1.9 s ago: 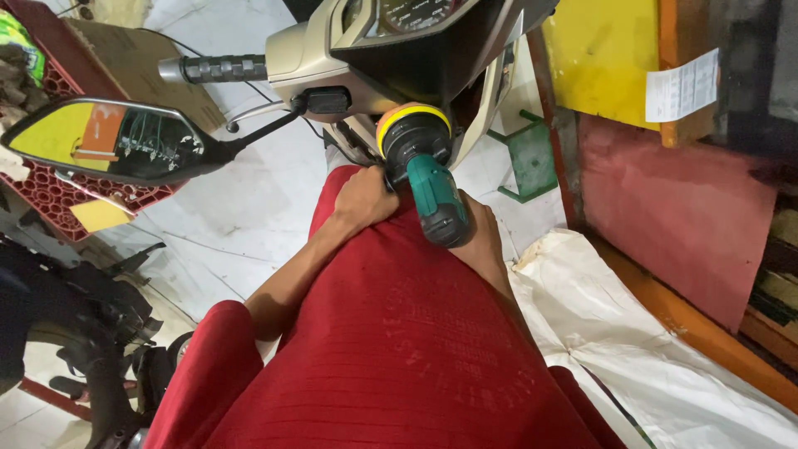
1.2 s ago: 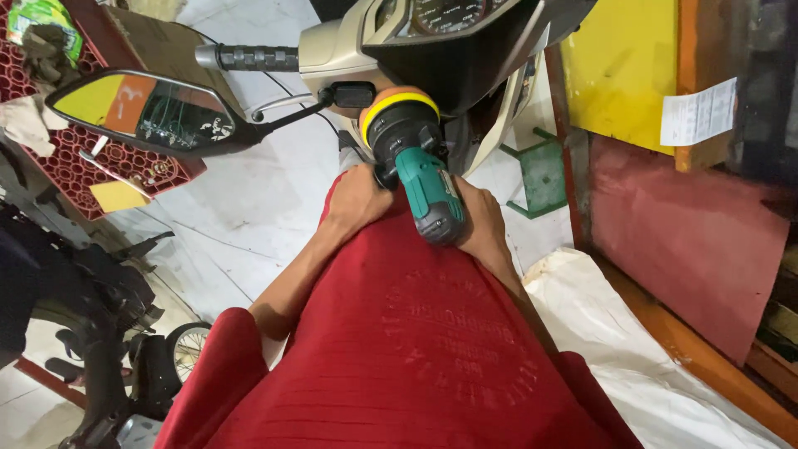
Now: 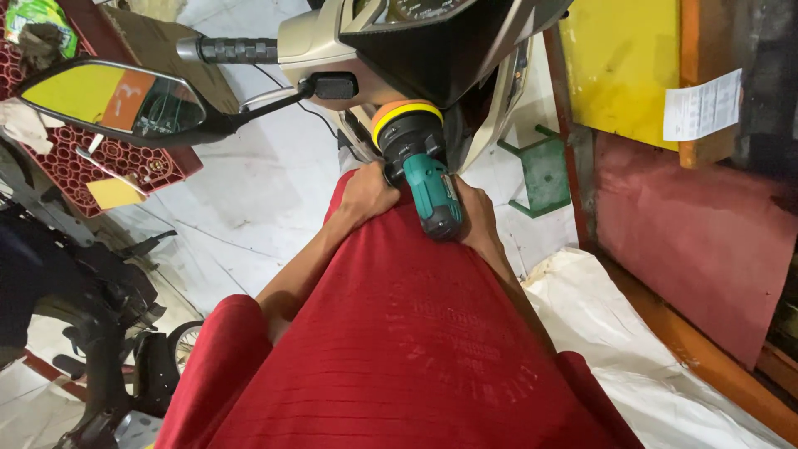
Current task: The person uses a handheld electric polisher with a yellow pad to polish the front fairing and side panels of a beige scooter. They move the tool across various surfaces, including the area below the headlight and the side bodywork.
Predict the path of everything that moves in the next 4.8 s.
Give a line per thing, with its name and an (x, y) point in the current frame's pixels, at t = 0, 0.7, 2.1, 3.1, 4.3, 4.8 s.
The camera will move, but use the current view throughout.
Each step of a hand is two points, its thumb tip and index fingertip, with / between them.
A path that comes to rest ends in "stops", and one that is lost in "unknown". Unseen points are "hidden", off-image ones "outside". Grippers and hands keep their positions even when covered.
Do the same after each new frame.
teal electric polisher with yellow pad: (420, 166) (404, 157) (413, 157) (410, 155) stops
right hand: (430, 201)/(437, 184) (433, 190)/(439, 181) (425, 201)/(432, 176) (427, 192)/(432, 165) (425, 197)/(435, 181) (428, 190)/(435, 176)

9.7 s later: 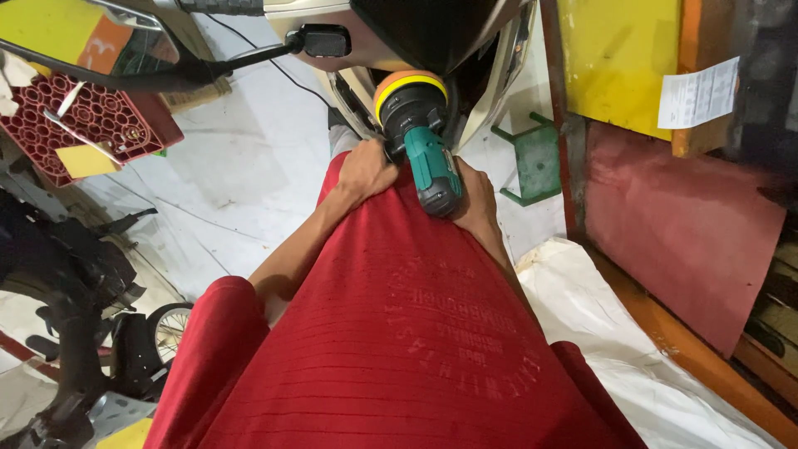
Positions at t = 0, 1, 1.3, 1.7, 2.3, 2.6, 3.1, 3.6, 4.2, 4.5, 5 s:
teal electric polisher with yellow pad: (421, 140) (409, 135) (417, 128) (428, 124) (429, 111) (425, 109) (427, 98) (430, 113) (419, 113) (412, 112) (394, 115)
left hand: (389, 166)/(379, 155) (375, 162)/(370, 156) (380, 153)/(376, 140) (401, 148)/(398, 138) (421, 139)/(407, 139) (422, 137)/(416, 135) (427, 123)/(421, 115) (428, 136)/(422, 131) (420, 134)/(414, 131) (416, 134)/(409, 132) (368, 150)/(356, 152)
right hand: (429, 189)/(438, 169) (427, 175)/(433, 161) (434, 175)/(445, 164) (434, 184)/(458, 164) (435, 167)/(460, 153) (439, 166)/(459, 153) (442, 161)/(465, 136) (446, 166)/(460, 155) (442, 164)/(452, 138) (419, 163)/(444, 137) (407, 170)/(413, 146)

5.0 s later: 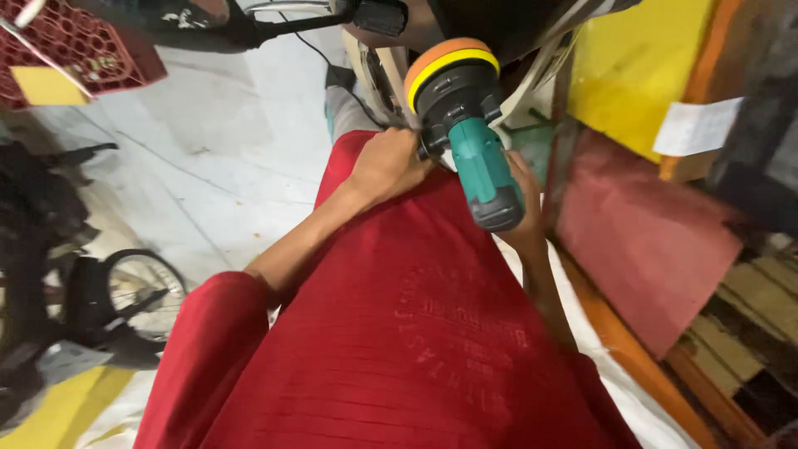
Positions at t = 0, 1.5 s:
left hand: (427, 157)/(410, 153) (449, 144)/(429, 134)

